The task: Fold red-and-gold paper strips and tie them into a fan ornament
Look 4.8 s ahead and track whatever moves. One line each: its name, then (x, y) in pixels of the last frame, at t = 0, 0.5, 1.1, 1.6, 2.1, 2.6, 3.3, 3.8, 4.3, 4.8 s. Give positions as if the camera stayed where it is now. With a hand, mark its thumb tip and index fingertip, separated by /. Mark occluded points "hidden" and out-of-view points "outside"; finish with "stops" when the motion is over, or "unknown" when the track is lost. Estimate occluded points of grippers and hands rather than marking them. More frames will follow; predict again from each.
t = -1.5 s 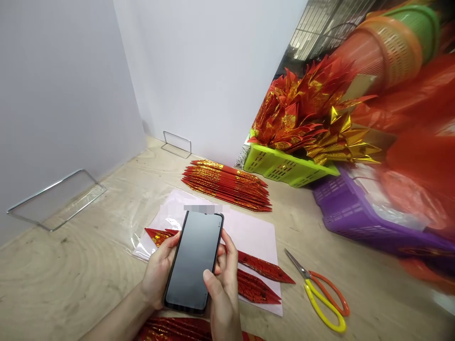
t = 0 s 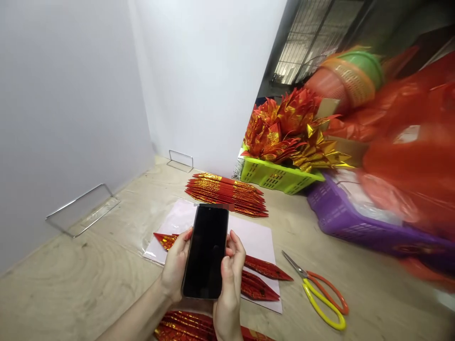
left hand: (199, 230)/(219, 232) (196, 232)/(219, 234) (200, 234)/(218, 234) (202, 237)/(213, 237) (202, 236)/(215, 238) (202, 235)/(216, 237) (202, 237)/(218, 239) (203, 237)/(218, 240) (202, 235)/(213, 236) (198, 235)/(208, 235)
right hand: (228, 256)/(232, 235) (221, 259)/(228, 236) (228, 253)/(236, 225) (226, 254)/(235, 227) (226, 255)/(238, 228) (226, 256)/(235, 229) (216, 258)/(221, 231) (213, 258)/(220, 229) (216, 260)/(225, 232) (215, 260)/(224, 233)

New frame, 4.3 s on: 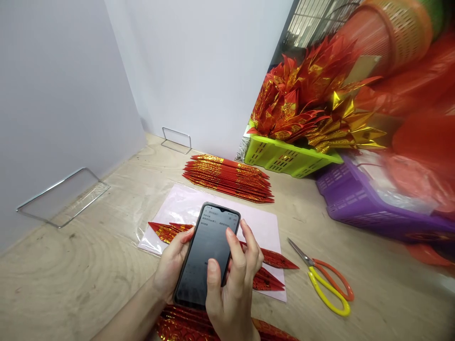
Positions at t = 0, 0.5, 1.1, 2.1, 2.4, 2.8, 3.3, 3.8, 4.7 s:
black smartphone: (206, 255) (205, 254) (204, 252) (202, 252) (202, 251) (202, 251) (201, 249) (200, 248) (197, 247)
left hand: (200, 229)/(214, 228) (197, 228)/(207, 226) (195, 226)/(213, 229) (194, 227)/(212, 227) (193, 225)/(212, 225) (195, 225)/(211, 220) (198, 225)/(219, 227) (195, 223)/(216, 223) (190, 221)/(219, 230)
right hand: (218, 260)/(229, 230) (216, 260)/(227, 230) (215, 262)/(224, 231) (212, 262)/(219, 233) (213, 262)/(218, 232) (207, 269)/(199, 236) (215, 270)/(211, 237) (212, 267)/(212, 237) (209, 267)/(212, 237)

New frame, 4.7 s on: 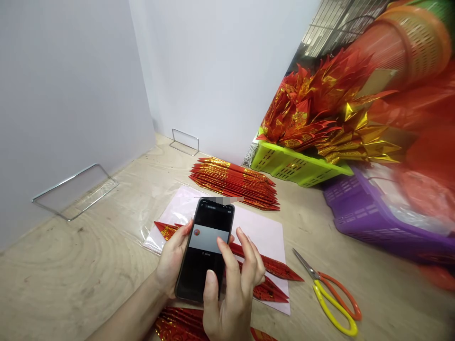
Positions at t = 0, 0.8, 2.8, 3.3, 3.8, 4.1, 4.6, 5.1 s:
black smartphone: (205, 250) (197, 236) hidden hidden hidden hidden hidden hidden
wide stack of folded red-and-gold strips: (196, 327) (196, 327) (196, 327) (196, 327) (196, 327) outside outside outside
left hand: (197, 223)/(226, 234) (184, 213)/(217, 220) (187, 214)/(206, 216) (184, 212)/(200, 215) (171, 207)/(186, 209) (152, 284)/(166, 261) (176, 340)/(181, 309) (173, 334)/(183, 299)
right hand: (217, 271)/(220, 241) (184, 270)/(224, 233) unknown

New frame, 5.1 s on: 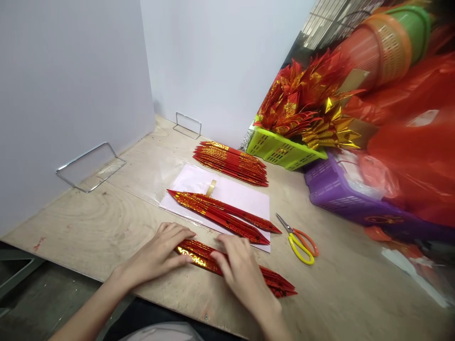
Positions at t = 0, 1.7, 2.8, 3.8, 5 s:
small bundle of folded red-and-gold strips: (218, 217) (218, 217) (217, 214) (210, 208) (214, 216)
left hand: (190, 254)/(195, 236) (201, 219)/(202, 223) (179, 200)/(179, 187) (193, 188)/(180, 181) (193, 213)/(192, 208)

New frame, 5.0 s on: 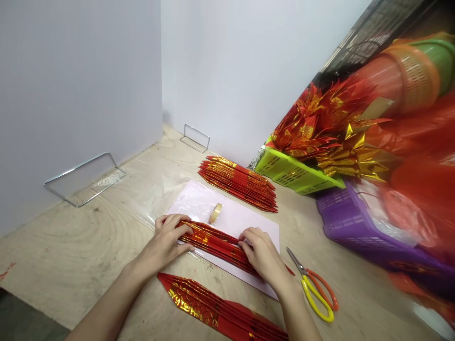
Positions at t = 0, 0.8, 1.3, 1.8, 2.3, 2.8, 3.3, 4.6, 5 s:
single folded red-and-gold strip: (231, 239) (217, 241) hidden hidden hidden hidden hidden hidden hidden
left hand: (193, 244)/(192, 237) (189, 239)/(187, 209) (187, 226)/(181, 229) (172, 215)/(169, 215) (188, 228)/(195, 226) (187, 226)/(193, 227) (190, 228)/(195, 229) (192, 237)/(193, 217) (192, 232)/(193, 215)
right hand: (245, 240)/(240, 243) (234, 240)/(230, 246) (239, 241)/(235, 246) (231, 242)/(229, 248) (235, 248)/(228, 253) (245, 256)/(240, 262) (262, 264)/(256, 268) (235, 254)/(232, 249) (231, 250)/(231, 239)

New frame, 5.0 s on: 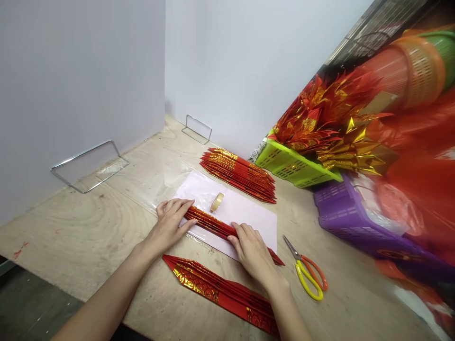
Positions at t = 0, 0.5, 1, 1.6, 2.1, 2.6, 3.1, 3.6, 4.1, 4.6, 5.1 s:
small bundle of folded red-and-gold strips: (222, 229) (221, 222) (219, 215) (219, 218) (218, 220) stops
left hand: (195, 219)/(195, 203) (191, 205)/(170, 188) (210, 199)/(203, 193) (203, 204)/(200, 196) (203, 201)/(201, 197) (201, 196)/(201, 199) (185, 190)/(191, 192) (173, 192)/(181, 193) (173, 192)/(181, 189) (173, 192)/(177, 191) (172, 193)/(177, 194)
right hand: (231, 236)/(231, 226) (236, 228)/(234, 236) (234, 222)/(229, 228) (234, 222)/(227, 227) (232, 226)/(226, 223) (231, 231)/(227, 232) (231, 232)/(226, 230) (231, 234)/(226, 234) (230, 232)/(226, 236) (228, 227)/(224, 234) (226, 231)/(222, 222)

